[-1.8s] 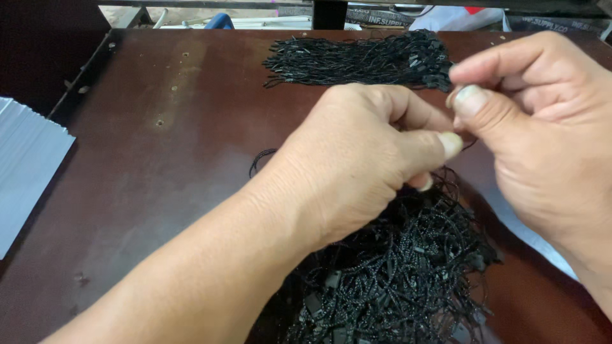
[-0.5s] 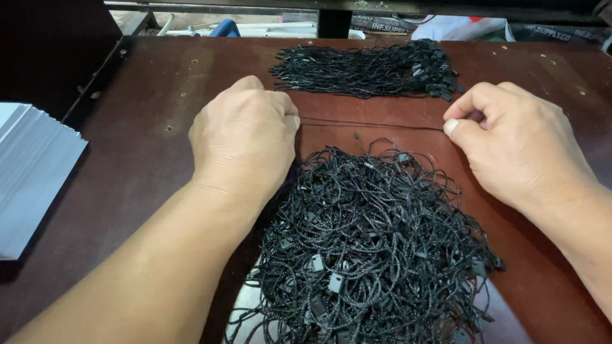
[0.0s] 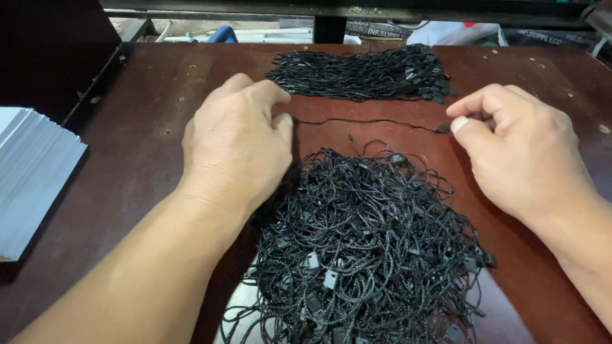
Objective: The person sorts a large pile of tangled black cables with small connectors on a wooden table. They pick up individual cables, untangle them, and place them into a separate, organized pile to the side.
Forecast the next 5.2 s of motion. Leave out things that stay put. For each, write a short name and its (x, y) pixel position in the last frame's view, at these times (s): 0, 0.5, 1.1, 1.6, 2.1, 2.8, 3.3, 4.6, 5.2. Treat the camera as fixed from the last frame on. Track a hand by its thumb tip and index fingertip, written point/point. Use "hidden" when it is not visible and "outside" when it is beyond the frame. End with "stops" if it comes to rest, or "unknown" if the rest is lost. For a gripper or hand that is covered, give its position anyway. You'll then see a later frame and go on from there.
thin black cable with connector: (366, 120) (359, 117) (361, 99) (364, 98) hidden hidden hidden hidden hidden
thin black cable with connector: hidden hidden hidden hidden hidden (444, 170) (402, 174) (394, 138) (423, 150)
left hand: (281, 115)/(286, 104) (321, 133)/(294, 145) (331, 121)/(305, 102) (336, 116)/(311, 97) (310, 101)/(298, 89) (343, 95)/(341, 73) (361, 128)/(364, 108) (374, 119)/(381, 123) (407, 139)/(419, 100)
right hand: (466, 122)/(455, 118) (440, 139)/(431, 120) (415, 132)/(427, 101) (419, 123)/(430, 91) (403, 175)/(400, 181) (439, 133)/(430, 129) (410, 170)/(415, 183) (430, 130)/(434, 111) (426, 130)/(452, 114)

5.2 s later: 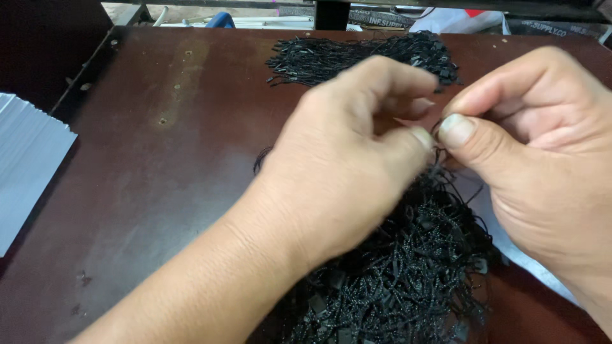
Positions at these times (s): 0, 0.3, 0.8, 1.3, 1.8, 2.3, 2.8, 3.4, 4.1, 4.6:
thin black cable with connector: (436, 143) (451, 124) (444, 107) (455, 89) (362, 114) (355, 117) (359, 120) (354, 119) (353, 115) (352, 92)
left hand: (424, 131)/(436, 89) (464, 157)/(458, 163) (418, 101)/(346, 156) (427, 96)/(420, 121) (284, 106)/(286, 124) (264, 112)/(266, 121) (243, 113)/(268, 110) (288, 146)/(279, 123) (303, 135)/(281, 113) (324, 108)/(276, 81)
right hand: (440, 122)/(469, 105) (476, 73)/(489, 67) (490, 90)/(503, 75) (517, 72)/(523, 60) (444, 120)/(444, 129) (443, 118)/(445, 126) (468, 113)/(452, 116) (435, 142)/(426, 127) (431, 140)/(429, 116) (424, 126)/(431, 82)

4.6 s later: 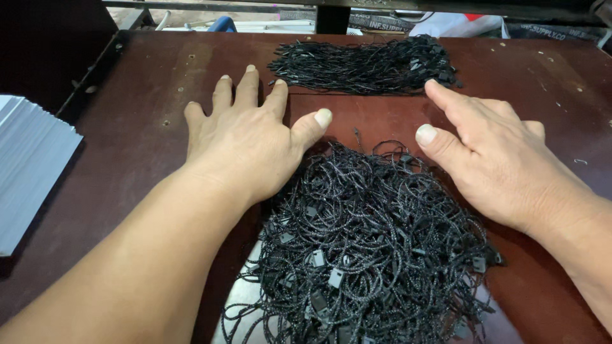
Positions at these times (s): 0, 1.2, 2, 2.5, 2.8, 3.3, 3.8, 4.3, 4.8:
thin black cable with connector: hidden hidden (420, 149) (423, 152) (422, 153) (419, 139) (419, 105) (413, 107) (418, 142)
left hand: (326, 109)/(279, 83) (320, 102)/(275, 64) (299, 90)/(269, 72) (299, 89)/(271, 72) (298, 94)/(275, 76) (441, 156)/(444, 85) (403, 121)/(389, 156) (404, 125)/(385, 143) (363, 153)/(346, 180)
right hand: (424, 128)/(431, 85) (443, 139)/(427, 119) (445, 141)/(439, 145) (445, 150)/(425, 140) (435, 147)/(435, 142) (429, 127)/(441, 116) (496, 89)/(495, 80) (508, 90)/(509, 88) (502, 97)/(500, 92)

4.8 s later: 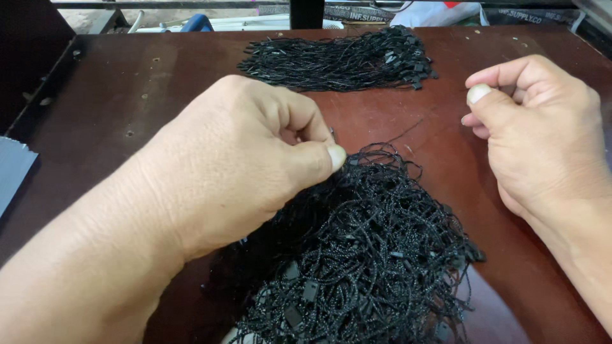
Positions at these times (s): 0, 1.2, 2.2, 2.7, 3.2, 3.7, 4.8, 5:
thin black cable with connector: (390, 140) (358, 105) (351, 103) (340, 117) (342, 109) (339, 108) (346, 87) (346, 87)
left hand: (329, 158)/(312, 189) (250, 117)/(254, 115) (249, 103)/(263, 123) (242, 115)/(254, 129) (268, 118)/(254, 129) (303, 129)/(264, 113) (296, 105)/(285, 105) (320, 139)/(304, 146)
right hand: (474, 88)/(471, 82) (468, 96)/(468, 85) (445, 102)/(446, 95) (429, 108)/(423, 121) (435, 114)/(425, 108) (422, 125)/(420, 117) (393, 161)/(380, 134) (395, 161)/(390, 165)

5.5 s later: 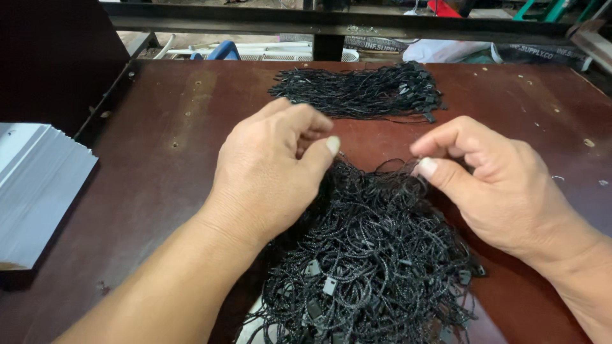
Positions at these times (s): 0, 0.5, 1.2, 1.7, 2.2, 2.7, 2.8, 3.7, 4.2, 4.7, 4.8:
thin black cable with connector: (409, 170) (394, 163) (410, 163) (418, 163) (418, 167) (413, 133) (418, 166) (388, 129) (421, 166) (381, 118) (366, 115)
left hand: (329, 143)/(330, 139) (384, 165)/(384, 137) (400, 175)/(395, 160) (406, 175)/(397, 169) (388, 162)/(383, 167) (434, 182)/(412, 114) (412, 188)/(420, 160) (383, 131)/(373, 154) (420, 144)/(409, 174) (321, 101)/(326, 118) (293, 94)/(296, 108)
right hand: (425, 167)/(419, 153) (408, 170)/(401, 162) (414, 160)/(419, 152) (427, 150)/(418, 173) (429, 138)/(419, 156) (414, 155)/(416, 134) (421, 150)/(438, 139) (437, 154)/(413, 139) (412, 161)/(409, 170) (446, 126)/(443, 118) (434, 121)/(433, 120)

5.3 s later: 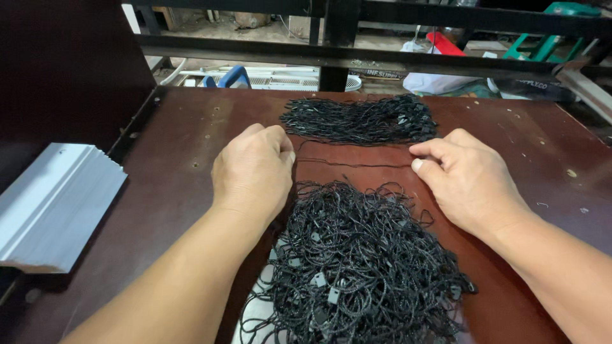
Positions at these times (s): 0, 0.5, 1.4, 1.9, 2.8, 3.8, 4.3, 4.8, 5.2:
thin black cable with connector: (354, 165) (354, 166) (359, 163) (359, 161) (360, 163) (373, 155) (370, 154) (384, 156) (371, 141)
left hand: (284, 151)/(287, 161) (286, 154)/(289, 163) (291, 150)/(291, 154) (288, 151)/(293, 153) (319, 168)/(312, 159) (323, 161)/(300, 136) (262, 129)/(267, 123) (377, 205)/(356, 162) (349, 167)/(321, 141)
right hand: (421, 161)/(411, 154) (422, 162)/(415, 148) (429, 169)/(418, 159) (439, 167)/(426, 153) (418, 177)/(408, 152) (415, 165)/(435, 139) (414, 168)/(432, 143) (413, 169)/(431, 143) (412, 168)/(424, 139)

